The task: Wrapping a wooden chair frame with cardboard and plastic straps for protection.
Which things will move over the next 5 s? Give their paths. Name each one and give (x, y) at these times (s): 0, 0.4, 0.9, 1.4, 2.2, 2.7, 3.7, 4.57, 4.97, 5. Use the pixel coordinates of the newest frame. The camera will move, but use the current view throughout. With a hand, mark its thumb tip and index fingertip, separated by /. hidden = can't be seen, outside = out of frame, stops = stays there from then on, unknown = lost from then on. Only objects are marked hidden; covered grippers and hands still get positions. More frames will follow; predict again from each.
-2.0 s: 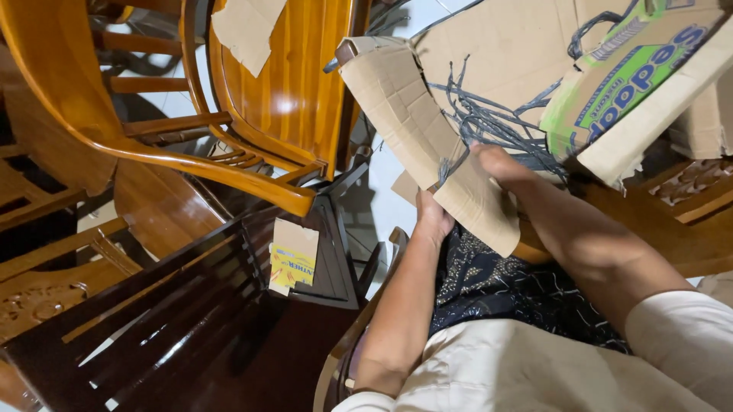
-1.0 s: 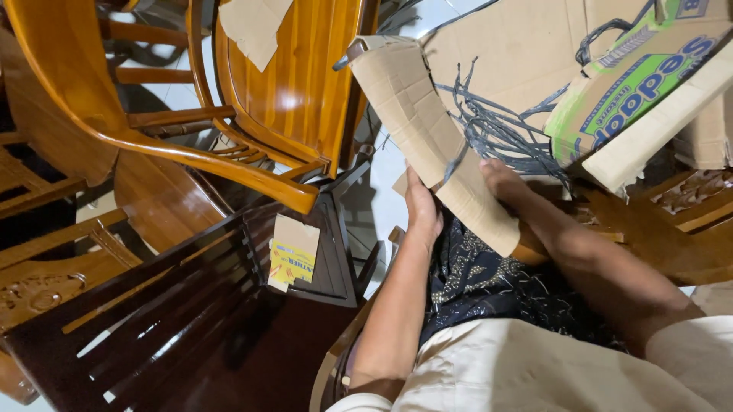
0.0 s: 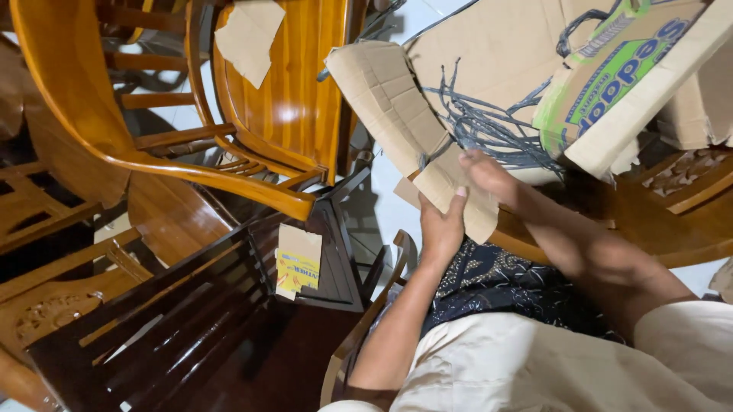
grey plastic strap: hidden hidden hidden (520, 151) (554, 148) (588, 186) (509, 203) (507, 216) (570, 164) (569, 163)
left hand: (465, 187)/(433, 179) (436, 198)/(413, 185) (405, 253)/(401, 239) (470, 266)/(465, 246) (570, 184)/(522, 157) (592, 173)/(614, 159) (217, 315)/(218, 282) (413, 219)/(442, 202) (462, 209)/(423, 202) (464, 208)/(425, 202)
right hand: (458, 154)/(463, 154) (495, 144)/(492, 139) (521, 137)/(514, 128) (528, 161)/(521, 156) (595, 194)/(564, 176) (596, 214)/(619, 140) outside (552, 214)/(528, 212) (525, 142)/(515, 135) (521, 145)/(512, 138)

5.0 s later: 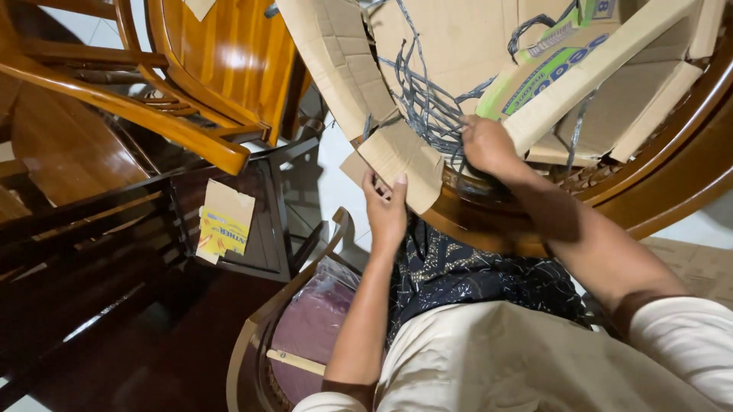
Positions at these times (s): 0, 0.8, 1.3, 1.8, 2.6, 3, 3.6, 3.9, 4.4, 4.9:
grey plastic strap: (504, 154) (535, 124) hidden hidden hidden hidden (658, 245) (604, 257) (508, 236) (501, 229)
cardboard sheet with green print: (578, 71) (578, 71) (587, 72) (579, 80) (524, 203) (513, 220) (520, 214) (520, 223) (504, 221) (508, 217)
left hand: (403, 176)/(367, 167) (370, 184)/(348, 171) (552, 135)/(525, 93) (601, 141)/(587, 129) (618, 266)/(592, 255) (468, 211)/(445, 192) (450, 180)/(408, 166) (431, 205)/(375, 200) (428, 202)/(389, 194) (492, 251)/(451, 239)
right hand: (466, 130)/(459, 122) (523, 113)/(525, 113) unknown

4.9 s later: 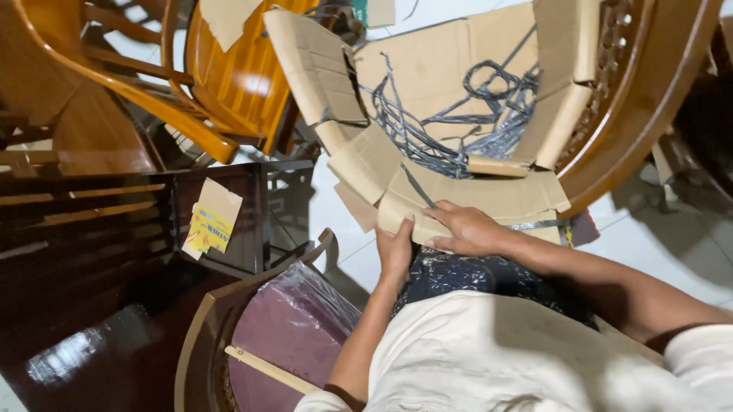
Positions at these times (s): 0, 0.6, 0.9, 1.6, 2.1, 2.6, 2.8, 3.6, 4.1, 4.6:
grey plastic strap: (429, 200) (511, 200) (510, 199) (451, 184) hidden hidden hidden (440, 176) (445, 205) (450, 226)
cardboard sheet with green print: (441, 197) (451, 197) (451, 197) (433, 200) (444, 212) (453, 219) (452, 217) (443, 210) (431, 211) (430, 207)
left hand: (414, 210)/(388, 208) (495, 243)/(478, 216) (477, 234)/(469, 219) (464, 227)/(461, 217) (411, 243)/(389, 235) (428, 209)/(424, 205) (431, 212)/(430, 210) (419, 224)/(425, 231) (431, 274)/(433, 290) (454, 245)/(446, 231)
right hand: (430, 243)/(422, 212) (526, 247)/(519, 217) (524, 246)/(518, 214) (452, 187)/(454, 186) (440, 187)/(437, 196) (443, 185)/(439, 190) (444, 176)/(437, 181) (453, 186)/(458, 190) (454, 214)/(465, 218) (461, 235)/(472, 234)

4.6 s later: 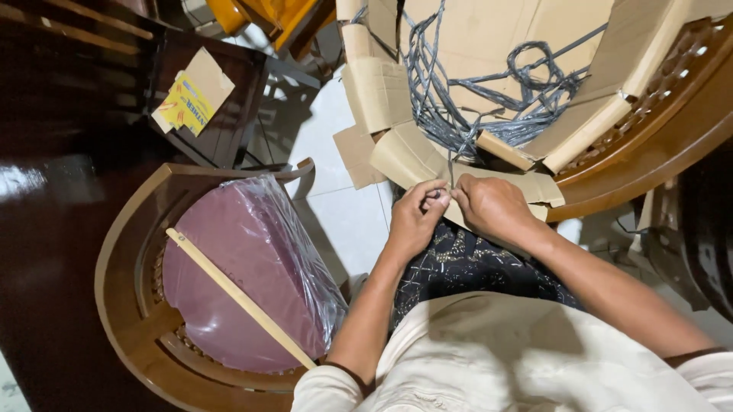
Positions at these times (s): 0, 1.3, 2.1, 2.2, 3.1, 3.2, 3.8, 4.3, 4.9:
grey plastic strap: (450, 181) (438, 191) (450, 177) (452, 177) (416, 164) (402, 178) (407, 173) (416, 180) (419, 193)
cardboard sheet with green print: (429, 160) (429, 160) (429, 160) (429, 160) (435, 152) (433, 154) (425, 145) (427, 153) (427, 153)
left hand: (446, 200)/(444, 184) (443, 190)/(447, 187) (435, 185)/(439, 184) (435, 186)/(438, 184) (410, 169)/(412, 169) (413, 169)/(415, 168) (409, 165)/(416, 172) (402, 160)/(409, 174) (428, 195)/(421, 188)
right hand: (457, 194)/(467, 199) (459, 172)/(462, 180) (480, 142)/(486, 148) (481, 153)/(470, 140) (439, 195)/(439, 169) (426, 182)/(413, 155) (421, 182)/(415, 164) (424, 186)/(429, 186) (423, 190)/(434, 189)

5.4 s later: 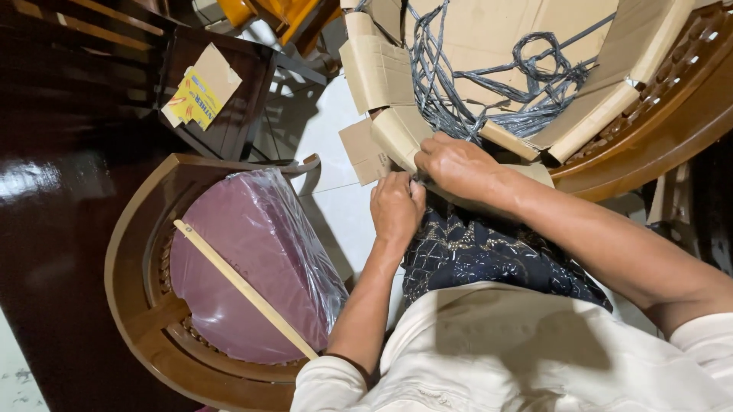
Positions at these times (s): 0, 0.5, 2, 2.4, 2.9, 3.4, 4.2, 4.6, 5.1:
grey plastic strap: (417, 176) (429, 166) (416, 158) (406, 144) (400, 144) (408, 147) (416, 156) stops
cardboard sheet with green print: (426, 140) (426, 140) (426, 140) (426, 140) (426, 140) (426, 140) (426, 140) (426, 140) (447, 149)
left hand: (413, 184)/(411, 183) (413, 190)/(419, 194) (425, 167)/(423, 154) (417, 154)/(419, 158) (403, 148)/(407, 159) (413, 166)/(399, 147) (414, 163)/(412, 158) (398, 170)/(399, 168) (496, 224)/(502, 186)
right hand: (428, 173)/(434, 174) (450, 147)/(458, 145) (420, 151)/(426, 153) (414, 145)/(408, 148) (412, 161)/(415, 152) (415, 153)/(415, 151) (415, 157)/(413, 158) (432, 159)/(440, 162) (516, 209)/(517, 189)

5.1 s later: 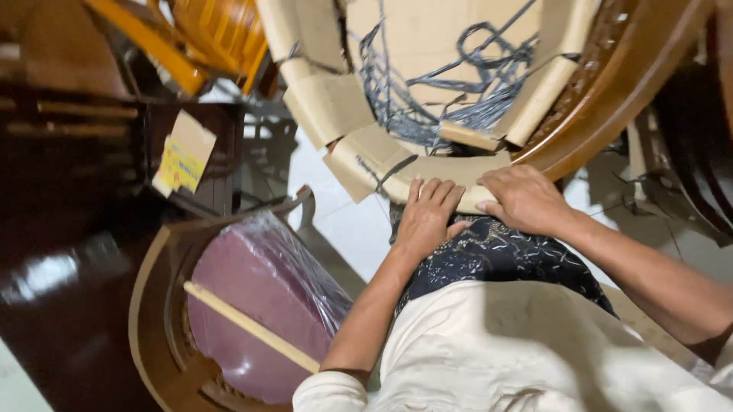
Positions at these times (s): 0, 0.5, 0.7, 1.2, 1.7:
cardboard sheet with green print: (401, 166) (398, 157) (393, 155) (402, 153) (430, 151)
plain folded cardboard sheet: (552, 63) (548, 63) (546, 60) (521, 46) (521, 46)
left hand: (467, 225)/(463, 188) (489, 169)/(474, 158) (480, 169)/(466, 152) (513, 206)/(489, 173) (518, 199)/(492, 182)
right hand: (482, 206)/(480, 185) (544, 79)/(606, 60) (526, 90)/(548, 79) (614, 99)/(623, 74) outside

